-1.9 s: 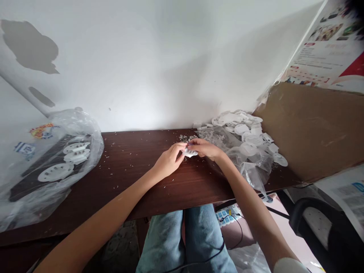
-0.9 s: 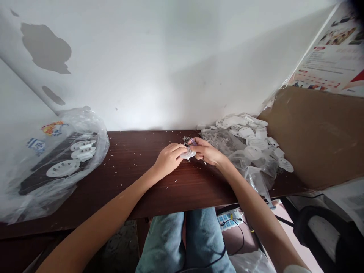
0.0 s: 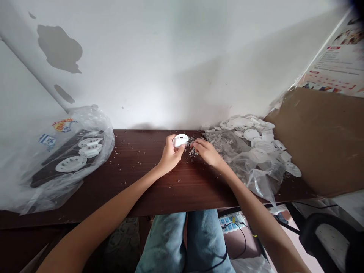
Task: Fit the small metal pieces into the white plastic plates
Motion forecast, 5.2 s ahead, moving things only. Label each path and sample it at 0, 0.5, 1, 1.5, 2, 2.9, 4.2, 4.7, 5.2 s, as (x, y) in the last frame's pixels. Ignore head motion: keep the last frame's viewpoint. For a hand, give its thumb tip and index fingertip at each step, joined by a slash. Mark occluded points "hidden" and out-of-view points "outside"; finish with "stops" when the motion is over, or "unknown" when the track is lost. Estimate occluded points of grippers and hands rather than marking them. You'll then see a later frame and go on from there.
white round plastic plate: (181, 140) (182, 141) (182, 141) (182, 141) (182, 142) (182, 141) (187, 145) (163, 141) (92, 141)
left hand: (184, 146)/(178, 138) (185, 145)/(180, 139) (185, 145)/(181, 140) (186, 146)/(181, 141) (186, 146)/(182, 144) (183, 143)/(181, 143) (187, 153)/(188, 136) (165, 149)/(166, 132) (103, 141)/(86, 137)

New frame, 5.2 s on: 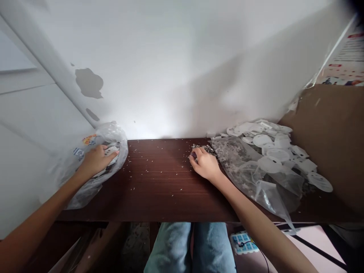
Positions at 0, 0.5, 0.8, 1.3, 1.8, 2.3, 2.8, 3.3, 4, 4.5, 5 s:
white round plastic plate: hidden hidden hidden (214, 131) (185, 148) (192, 158) (193, 158) (193, 161) (191, 155) stops
small purple-handled screwdriver: (195, 157) (192, 159) (190, 161) (188, 166) (195, 158) (202, 152) (206, 148) (204, 149) stops
left hand: (119, 152)/(107, 149) (136, 143)/(132, 149) (206, 139)/(204, 138) (214, 130)/(213, 135) (182, 142)/(186, 146) (191, 165)/(195, 152) (192, 165)/(193, 146) (193, 167)/(197, 150) (192, 161)/(192, 148) stops
right hand: (192, 157)/(193, 155) (190, 157)/(192, 155) (186, 165)/(189, 163) (186, 165)/(189, 163) (208, 151)/(206, 151) (198, 152)/(199, 154) (204, 147)/(204, 149) (197, 151)/(200, 150) (196, 154)/(197, 150) stops

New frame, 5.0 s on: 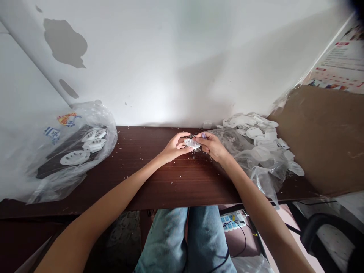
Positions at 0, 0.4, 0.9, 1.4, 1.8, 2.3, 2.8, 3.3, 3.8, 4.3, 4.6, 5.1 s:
white round plastic plate: (192, 143) (192, 144) (193, 144) (193, 145) (193, 145) (195, 148) (197, 150) (193, 143) (196, 147) stops
small purple-handled screwdriver: (204, 136) (204, 136) (205, 137) (206, 137) (206, 136) (203, 140) (205, 142) (210, 136) (211, 142) (208, 139) stops
left hand: (193, 150)/(191, 135) (192, 152)/(191, 136) (193, 152)/(192, 136) (193, 151)/(192, 137) (193, 150)/(192, 137) (195, 155)/(193, 140) (196, 159)/(196, 140) (193, 148)/(191, 140) (195, 154)/(194, 143) stops
right hand: (195, 139)/(197, 139) (196, 139)/(196, 137) (197, 138)/(197, 138) (199, 137)/(199, 140) (199, 137)/(199, 139) (197, 141)/(200, 146) (199, 147)/(200, 150) (200, 139)/(200, 138) (203, 149)/(203, 148) (199, 143)/(198, 140) stops

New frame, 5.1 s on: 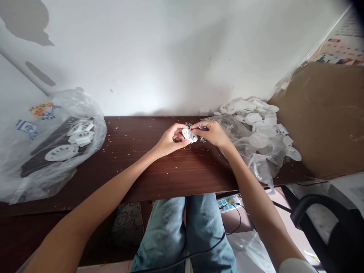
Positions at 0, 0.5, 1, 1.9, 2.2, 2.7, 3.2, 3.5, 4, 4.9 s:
white round plastic plate: (189, 136) (189, 134) (188, 136) (180, 130) (178, 130) (189, 138) (191, 139) stops
small purple-handled screwdriver: (203, 127) (200, 127) (197, 132) (193, 145) (193, 144) (215, 131) (216, 131) (211, 135) (211, 135) (213, 133)
left hand: (190, 142)/(188, 130) (189, 142)/(186, 129) (188, 144)/(186, 127) (181, 131)/(181, 133) (171, 126)/(181, 127) (189, 137)/(190, 134) (188, 135)/(194, 139) (187, 136)/(195, 140) stops
right hand: (193, 131)/(191, 129) (191, 130)/(189, 129) (189, 130)/(193, 132) (183, 130)/(185, 132) (185, 129)/(187, 132) (226, 108)/(223, 128) (229, 112)/(222, 130) (232, 108)/(217, 131) (232, 108)/(216, 134) (225, 112)/(216, 132)

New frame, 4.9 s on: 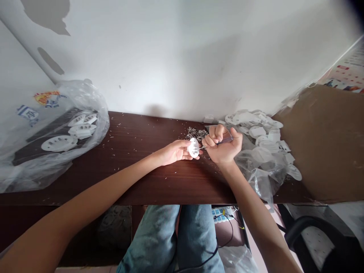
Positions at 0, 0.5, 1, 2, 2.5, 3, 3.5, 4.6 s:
white round plastic plate: (194, 148) (194, 148) (194, 148) (194, 148) (194, 148) (191, 143) (187, 133) (179, 132)
small purple-handled screwdriver: (219, 143) (219, 143) (218, 144) (218, 143) (217, 144) (222, 140) (206, 137) (192, 141)
left hand: (190, 142)/(199, 148) (191, 142)/(200, 149) (191, 142)/(200, 149) (191, 143)/(199, 149) (192, 143)/(199, 149) (191, 141)/(196, 136) (181, 129)/(191, 131) (184, 137)/(180, 129)
right hand: (234, 123)/(222, 141) (233, 124)/(221, 142) (233, 126)/(221, 144) (233, 126)/(221, 144) (230, 127)/(219, 145) (247, 121)/(225, 136) (194, 134)/(191, 133) (188, 141)/(188, 145)

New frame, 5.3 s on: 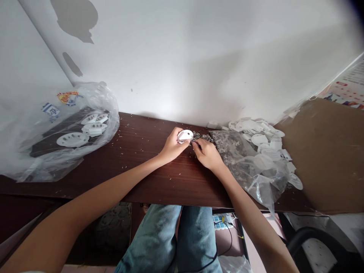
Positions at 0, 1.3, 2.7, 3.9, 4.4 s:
white round plastic plate: (185, 136) (185, 139) (182, 135) (191, 147) (124, 118)
small purple-handled screwdriver: (198, 146) (195, 147) (203, 140) stops
left hand: (189, 141)/(185, 135) (189, 142)/(185, 138) (187, 137)/(181, 132) (196, 155)/(193, 144) (131, 121)/(125, 115)
right hand: (194, 144)/(194, 148) (193, 145)/(193, 149) (202, 138)/(203, 138) (195, 142)/(199, 147) (198, 139)/(202, 147)

